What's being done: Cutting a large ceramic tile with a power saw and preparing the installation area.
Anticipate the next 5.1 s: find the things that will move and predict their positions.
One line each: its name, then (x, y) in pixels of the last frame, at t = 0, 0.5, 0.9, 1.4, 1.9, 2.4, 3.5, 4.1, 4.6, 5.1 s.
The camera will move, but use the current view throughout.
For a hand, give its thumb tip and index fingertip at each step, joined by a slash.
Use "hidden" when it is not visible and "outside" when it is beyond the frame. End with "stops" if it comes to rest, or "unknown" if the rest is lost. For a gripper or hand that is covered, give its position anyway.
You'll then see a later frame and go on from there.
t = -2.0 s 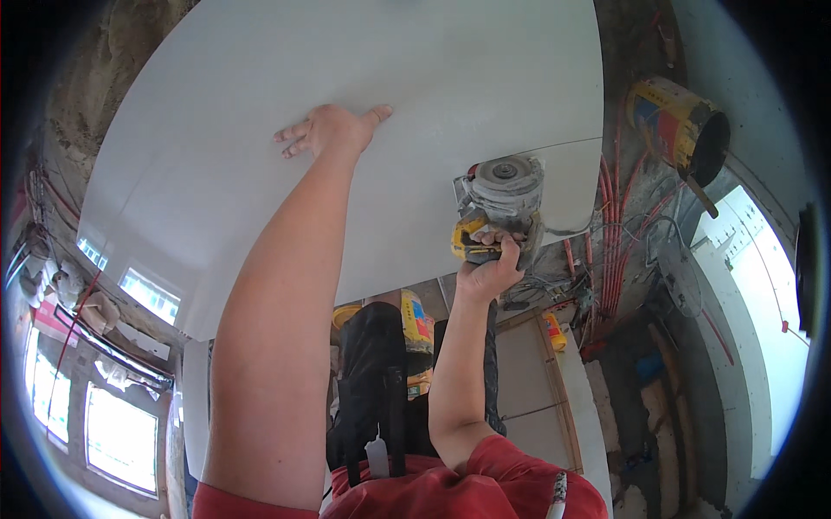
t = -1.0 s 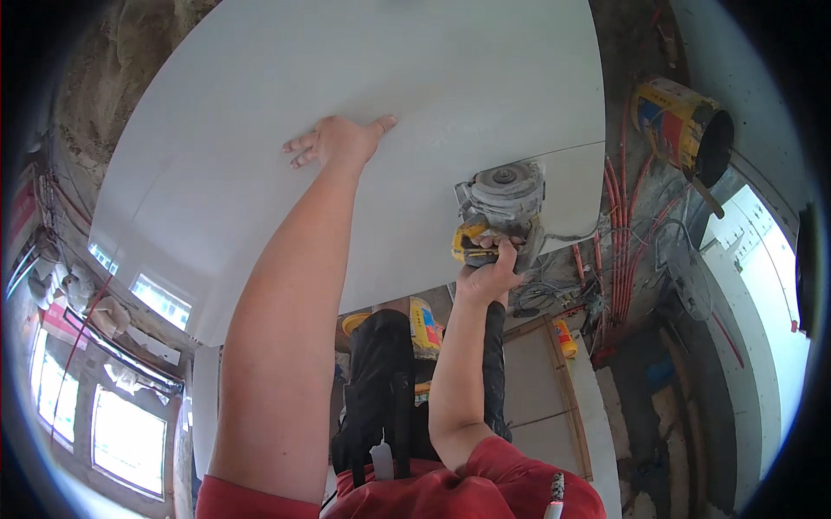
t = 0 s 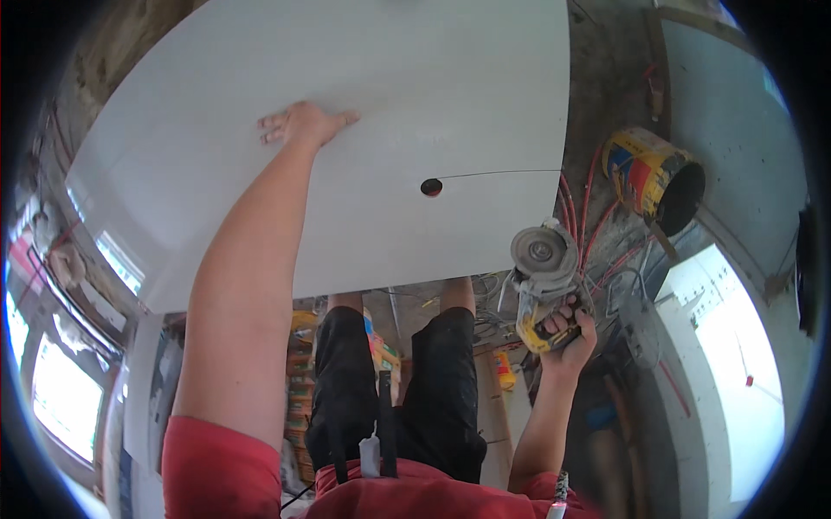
yellow and grey handheld power tile saw: (547, 283) (535, 296) (516, 299) (488, 269) (491, 259) (488, 259) (487, 259) (488, 255) (488, 252) (490, 247)
left hand: (353, 119)/(293, 112) (380, 211)/(347, 201) (421, 293)/(425, 299) (424, 268)/(429, 262) (435, 269)/(438, 259) (436, 271)/(440, 262) stops
right hand: (582, 313)/(576, 299) (568, 316)/(565, 304) (531, 317)/(538, 309) (509, 289)/(511, 278) (505, 271)/(508, 263) (503, 270)/(505, 262) (501, 269)/(504, 263) (503, 267)/(506, 260) stops

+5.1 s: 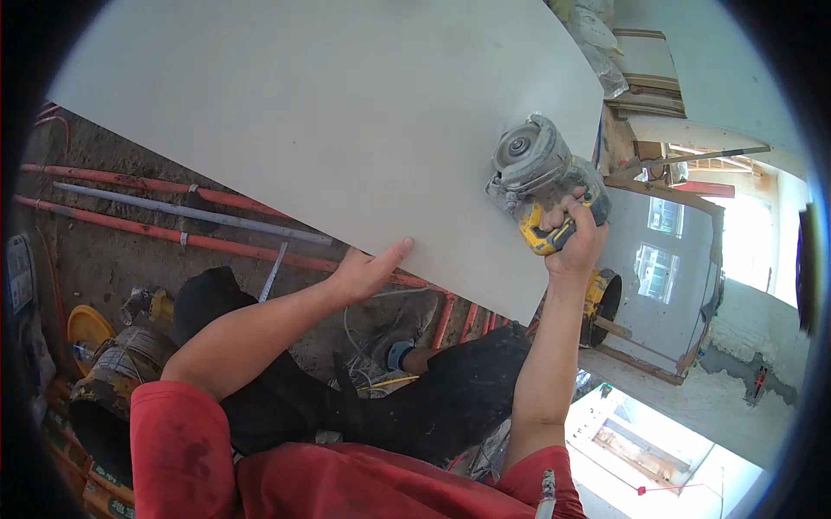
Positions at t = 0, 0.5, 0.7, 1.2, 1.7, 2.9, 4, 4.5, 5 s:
left hand: (408, 244)/(410, 236) (411, 238)/(412, 230) (412, 238)/(413, 229) (413, 235)/(414, 227) (415, 232)/(416, 222) (417, 227)/(419, 219) (424, 222)/(421, 218) (426, 215)/(425, 211) (431, 207)/(430, 200)
right hand: (573, 203)/(576, 191) (574, 201)/(578, 189) (576, 200)/(578, 187) (578, 195)/(579, 184) (577, 196)/(579, 185) (578, 189)/(580, 178) stops

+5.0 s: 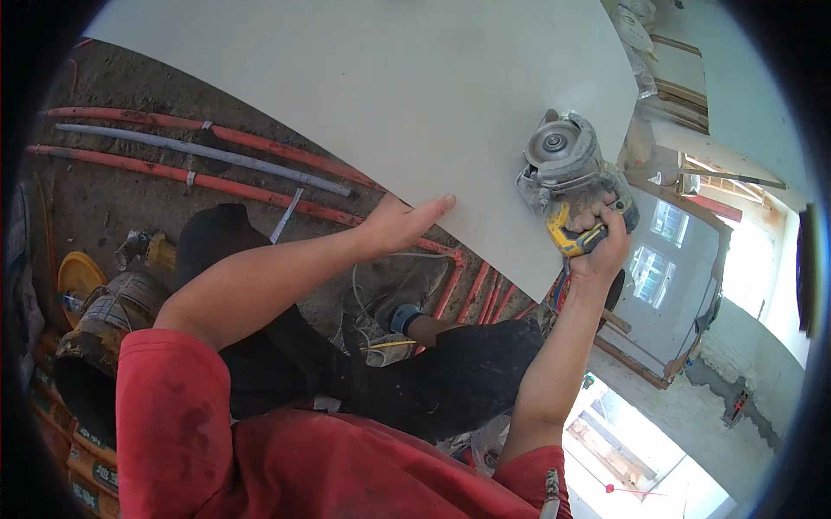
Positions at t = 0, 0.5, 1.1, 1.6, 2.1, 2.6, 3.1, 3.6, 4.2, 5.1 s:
left hand: (449, 201)/(448, 191) (450, 196)/(449, 186) (455, 187)/(453, 177) (457, 180)/(454, 172) (460, 169)/(458, 161) (465, 161)/(463, 155) (468, 154)/(466, 147) (473, 143)/(471, 138) (482, 132)/(478, 129) (488, 125)/(484, 117)

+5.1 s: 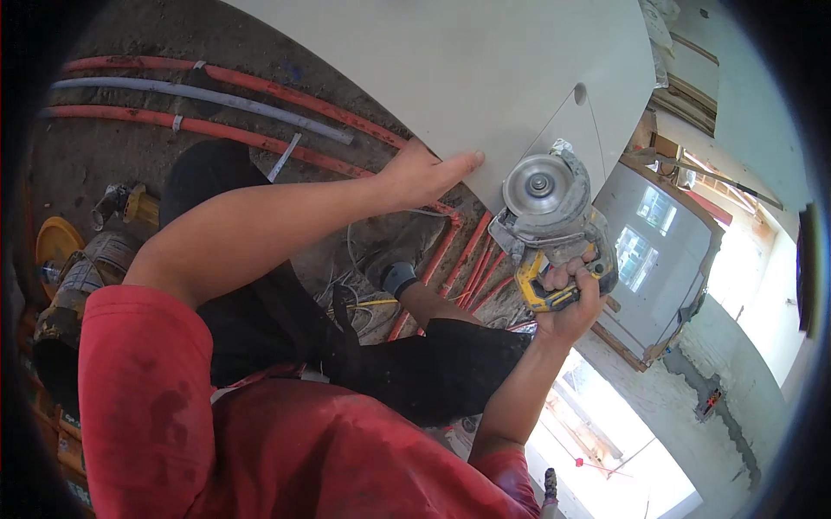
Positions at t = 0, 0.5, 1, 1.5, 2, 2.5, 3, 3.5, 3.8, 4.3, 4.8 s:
left hand: (478, 160)/(477, 143) (486, 153)/(483, 140) (490, 147)/(486, 135) (494, 139)/(492, 126) (506, 127)/(503, 114) (524, 116)/(519, 106) (523, 119)/(518, 109) (514, 125)/(510, 115) (506, 130)/(505, 119) (498, 140)/(498, 127) (488, 152)/(489, 141)

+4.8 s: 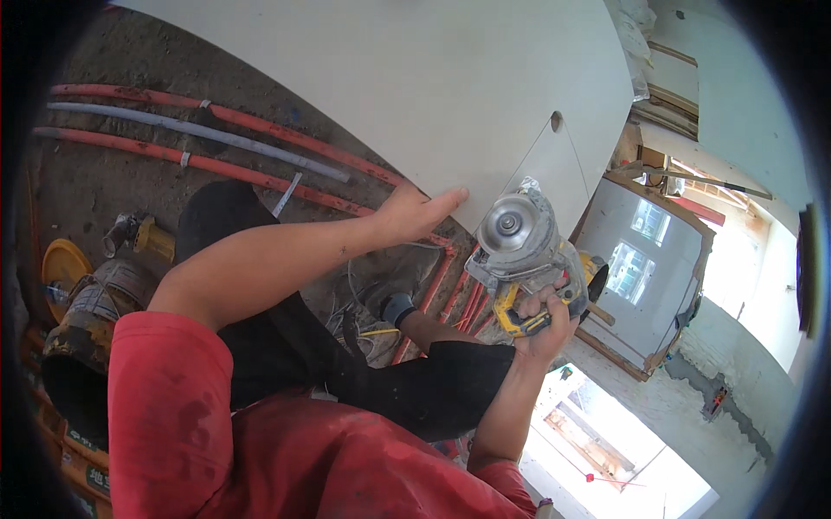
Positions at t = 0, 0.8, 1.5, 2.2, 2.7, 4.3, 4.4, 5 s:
yellow and grey handheld power tile saw: (526, 258) (523, 256) (527, 257) (527, 255) (529, 255) (539, 313) (540, 311) (532, 295)
left hand: (462, 196)/(464, 184) (443, 213)/(443, 200) (428, 236)/(429, 221) (408, 264)/(409, 256) (403, 290)/(407, 275) (400, 276)/(398, 277) (400, 276)/(398, 277) (398, 282)/(395, 283)
right hand: (555, 296)/(561, 280) (552, 293)/(561, 278) (555, 289)/(561, 274) (556, 282)/(560, 269) (557, 276)/(561, 265) (551, 326)/(551, 322) (552, 325)/(552, 320) (544, 308)/(546, 301)

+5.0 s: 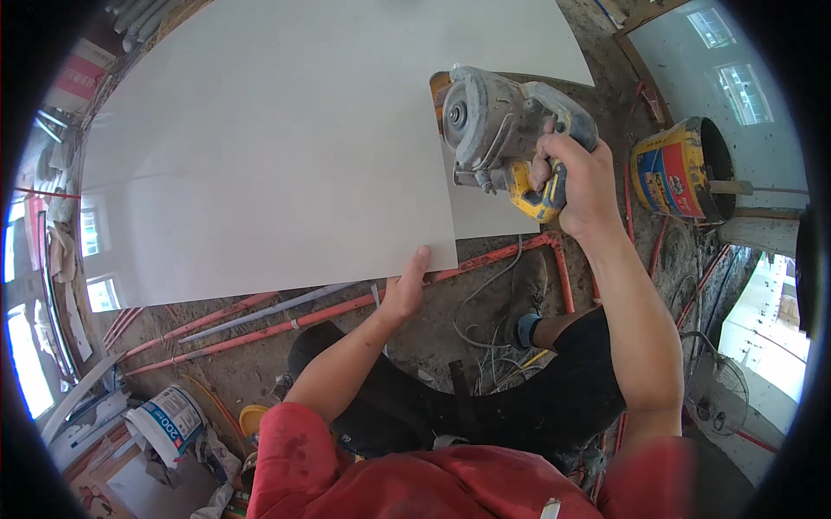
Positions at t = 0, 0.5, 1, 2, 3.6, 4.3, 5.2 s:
yellow and grey handheld power tile saw: (515, 140) (507, 137) (507, 142) (505, 161) (521, 309) (508, 279) (338, 298)
left hand: (419, 247)/(430, 252) (420, 247)/(429, 253) (422, 245)/(434, 255) (411, 236)/(425, 245) (434, 238)/(451, 226) (452, 261)/(477, 270) (152, 426)/(162, 432)
right hand: (546, 140)/(544, 132) (540, 134)/(536, 125) (536, 135)/(533, 126) (536, 156)/(532, 149) (532, 293)/(535, 283) (504, 247)/(502, 246) (330, 245)/(346, 263)

